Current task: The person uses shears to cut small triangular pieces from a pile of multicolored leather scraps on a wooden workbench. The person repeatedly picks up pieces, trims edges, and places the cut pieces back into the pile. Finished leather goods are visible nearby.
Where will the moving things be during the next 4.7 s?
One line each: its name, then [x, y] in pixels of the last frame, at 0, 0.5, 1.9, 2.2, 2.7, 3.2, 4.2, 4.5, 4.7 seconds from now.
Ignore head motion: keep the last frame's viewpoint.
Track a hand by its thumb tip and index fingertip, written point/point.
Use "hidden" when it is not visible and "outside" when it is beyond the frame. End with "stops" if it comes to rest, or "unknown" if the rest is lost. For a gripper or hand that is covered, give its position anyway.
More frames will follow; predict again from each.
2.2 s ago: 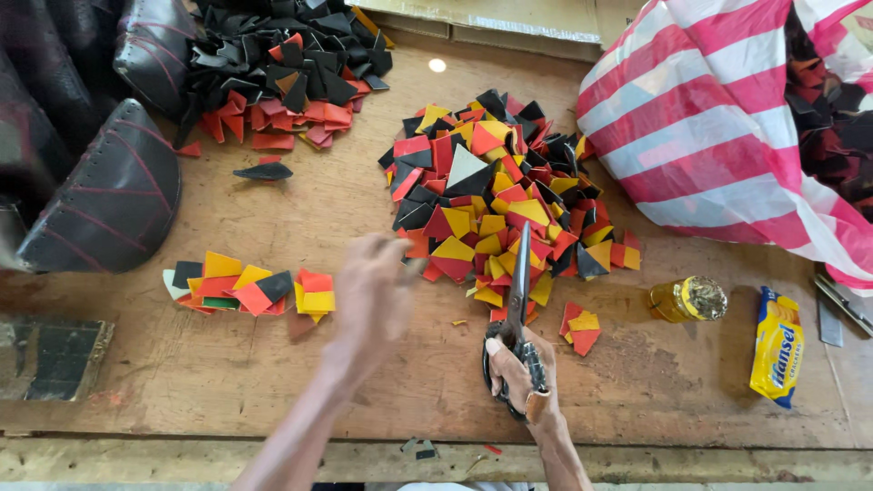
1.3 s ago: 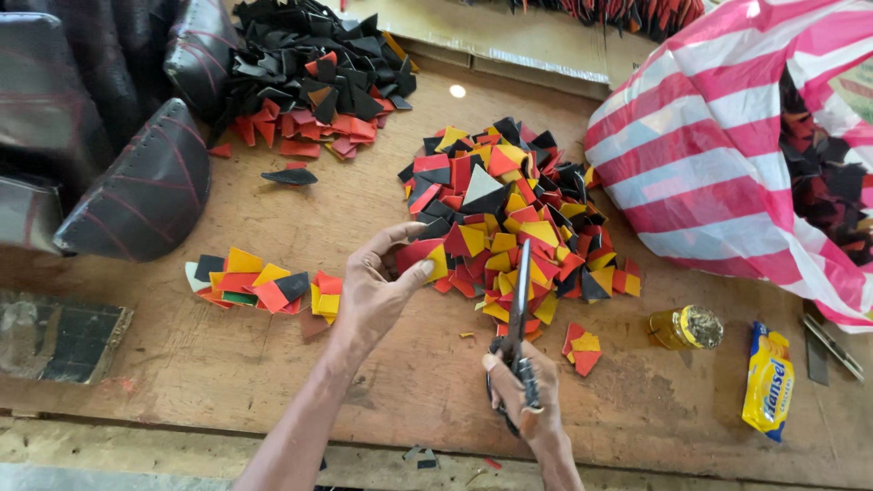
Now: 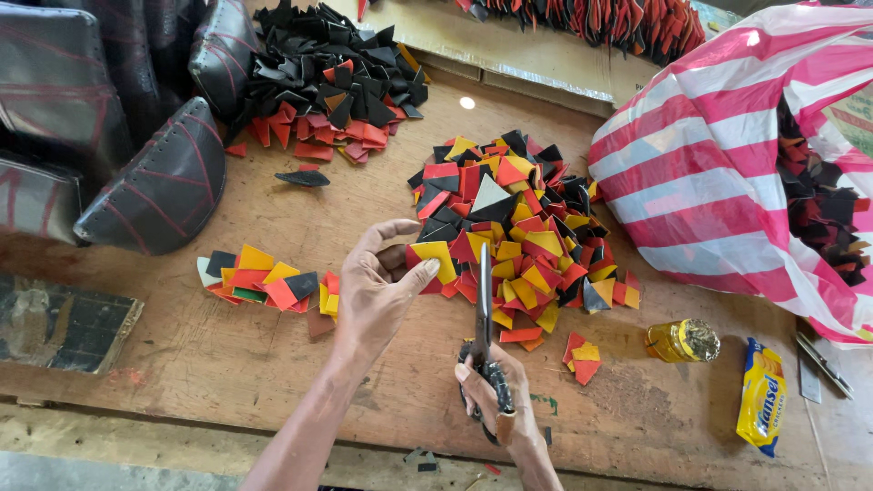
black-handled metal shears: [484, 346] [473, 353] [466, 340] [466, 342] [466, 341] [476, 337] [504, 372] stops
red and pale yellow leather piece: [431, 262] [453, 251] [456, 251] [458, 252] [462, 256] [472, 273] [340, 300] stops
left hand: [431, 269]/[417, 236] [454, 299]/[454, 265] [458, 265]/[453, 233] [460, 269]/[455, 236] [464, 274]/[458, 239] [472, 297]/[469, 264] [474, 294]/[480, 274] [489, 286]/[488, 277] [470, 289]/[464, 285]
right hand: [458, 366]/[466, 373] [448, 378]/[453, 380] [439, 361]/[451, 365] [441, 358]/[454, 365] [441, 355]/[450, 363] [457, 352]/[461, 364] [479, 388]/[482, 397] stops

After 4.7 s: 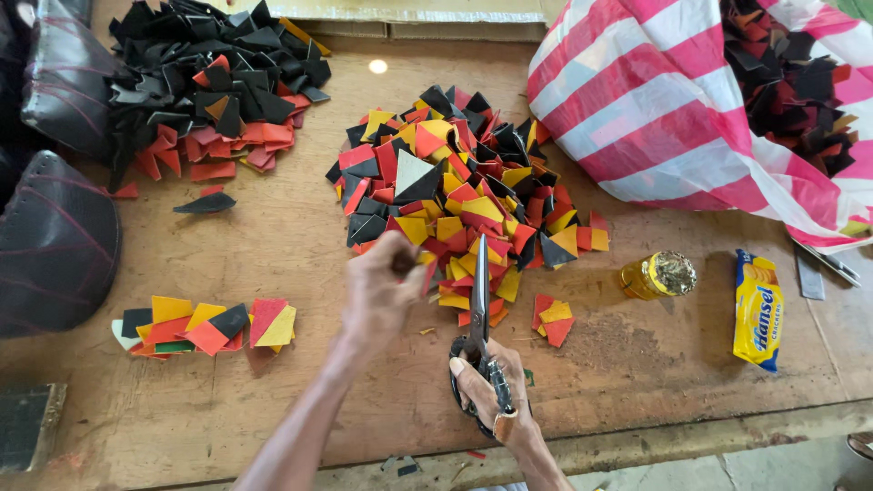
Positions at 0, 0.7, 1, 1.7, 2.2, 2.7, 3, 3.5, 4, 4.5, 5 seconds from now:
black-handled metal shears: [479, 338] [488, 329] [492, 327] [487, 323] [489, 322] [489, 321] [487, 323] [486, 323] [435, 341] [430, 332] [430, 330]
red leather piece with yellow triangle: [406, 259] [385, 272] [374, 266] [377, 253] [379, 265] [369, 272] [371, 271] [375, 283] [379, 279] [372, 282] [371, 285]
left hand: [424, 267]/[417, 264] [357, 260]/[370, 239] [383, 274]/[368, 245] [352, 255]/[356, 223] [331, 246]/[364, 231] [394, 280]/[384, 253] [394, 285]/[374, 245] [386, 277]/[367, 257] [401, 281]/[392, 254] [393, 277]/[391, 253] [393, 279]/[390, 255]
right hand: [455, 361]/[462, 371] [467, 355]/[471, 362] [470, 354]/[475, 359] [466, 348]/[470, 353] [468, 347]/[472, 351] [467, 345]/[473, 353] [467, 347]/[472, 353] [465, 347]/[469, 352] [412, 385]/[420, 365] [410, 363]/[420, 361] [413, 357]/[423, 360]

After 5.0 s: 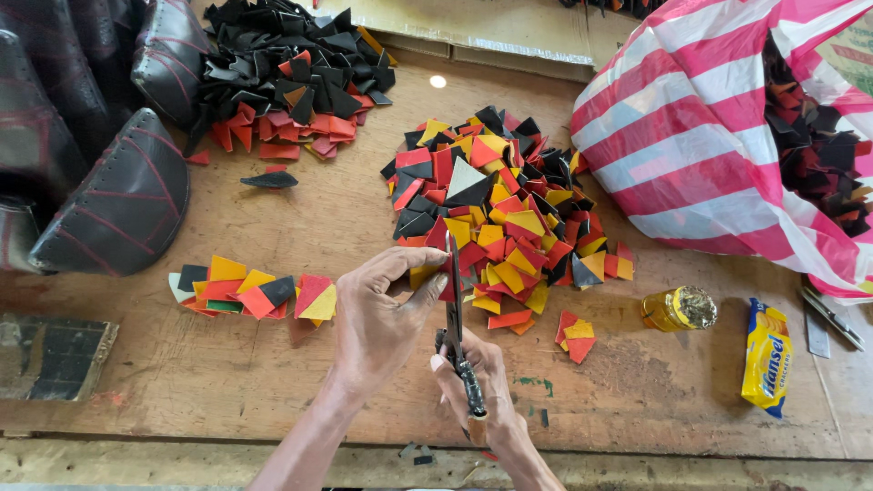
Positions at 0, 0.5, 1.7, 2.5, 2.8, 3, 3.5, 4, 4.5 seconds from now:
black-handled metal shears: [454, 336] [454, 337] [507, 341] [467, 339] [460, 336] [463, 333] [460, 328] [463, 330] [496, 337]
red leather piece with yellow triangle: [430, 277] [430, 278] [314, 296] [314, 296] [314, 296] [314, 296] [314, 296] [314, 296] hidden
red and yellow leather piece: [450, 232] [450, 232] [444, 236] [440, 265] [438, 262] [439, 260] [435, 259] [445, 276] [344, 273]
left hand: [439, 278]/[440, 255] [441, 278]/[439, 259] [444, 246]/[434, 236] [442, 265]/[442, 241] [443, 268]/[442, 240] [447, 266]/[444, 238] [442, 264]/[441, 236] [450, 282]/[453, 251] [349, 277]/[359, 256]
right hand: [435, 359]/[443, 364] [435, 355]/[445, 373] [483, 364]/[485, 369] [444, 372]/[454, 367] [433, 365]/[448, 361] [436, 361]/[448, 363] [439, 351]/[447, 361] [441, 353]/[447, 357] [474, 354]/[476, 359]

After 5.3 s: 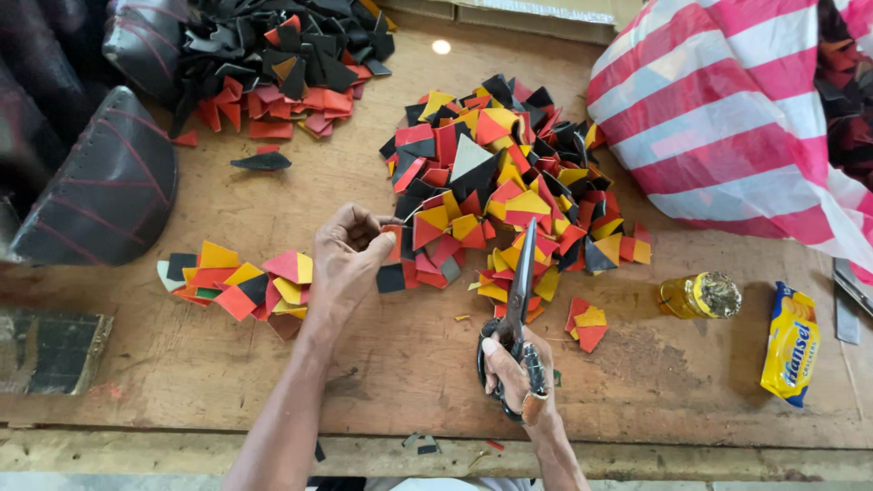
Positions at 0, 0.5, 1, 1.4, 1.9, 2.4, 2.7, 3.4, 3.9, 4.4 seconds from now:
black-handled metal shears: [513, 322] [498, 310] [472, 303] [465, 305] [480, 316] [489, 324] [492, 321] [489, 318] [484, 321] [459, 314]
black and orange leather piece: [391, 243] [388, 248] [396, 260] [386, 246] [402, 243] [411, 233] [405, 232] [407, 222] [411, 225] [424, 221]
left hand: [390, 233]/[379, 231] [408, 245]/[405, 233] [404, 270]/[430, 227] [388, 254]/[396, 198] [425, 245]/[421, 227] [410, 246]/[405, 189] [358, 198]/[393, 188] [420, 231]/[410, 191] [424, 248]/[411, 200] [437, 245]/[428, 206]
right hand: [490, 346]/[493, 355] [477, 336]/[483, 343] [453, 330]/[457, 337] [447, 319]/[464, 341] [462, 338]/[476, 358] [470, 347]/[473, 357] [473, 345]/[473, 351] [469, 345]/[475, 352] [460, 359]/[465, 359] [434, 348]/[448, 345]

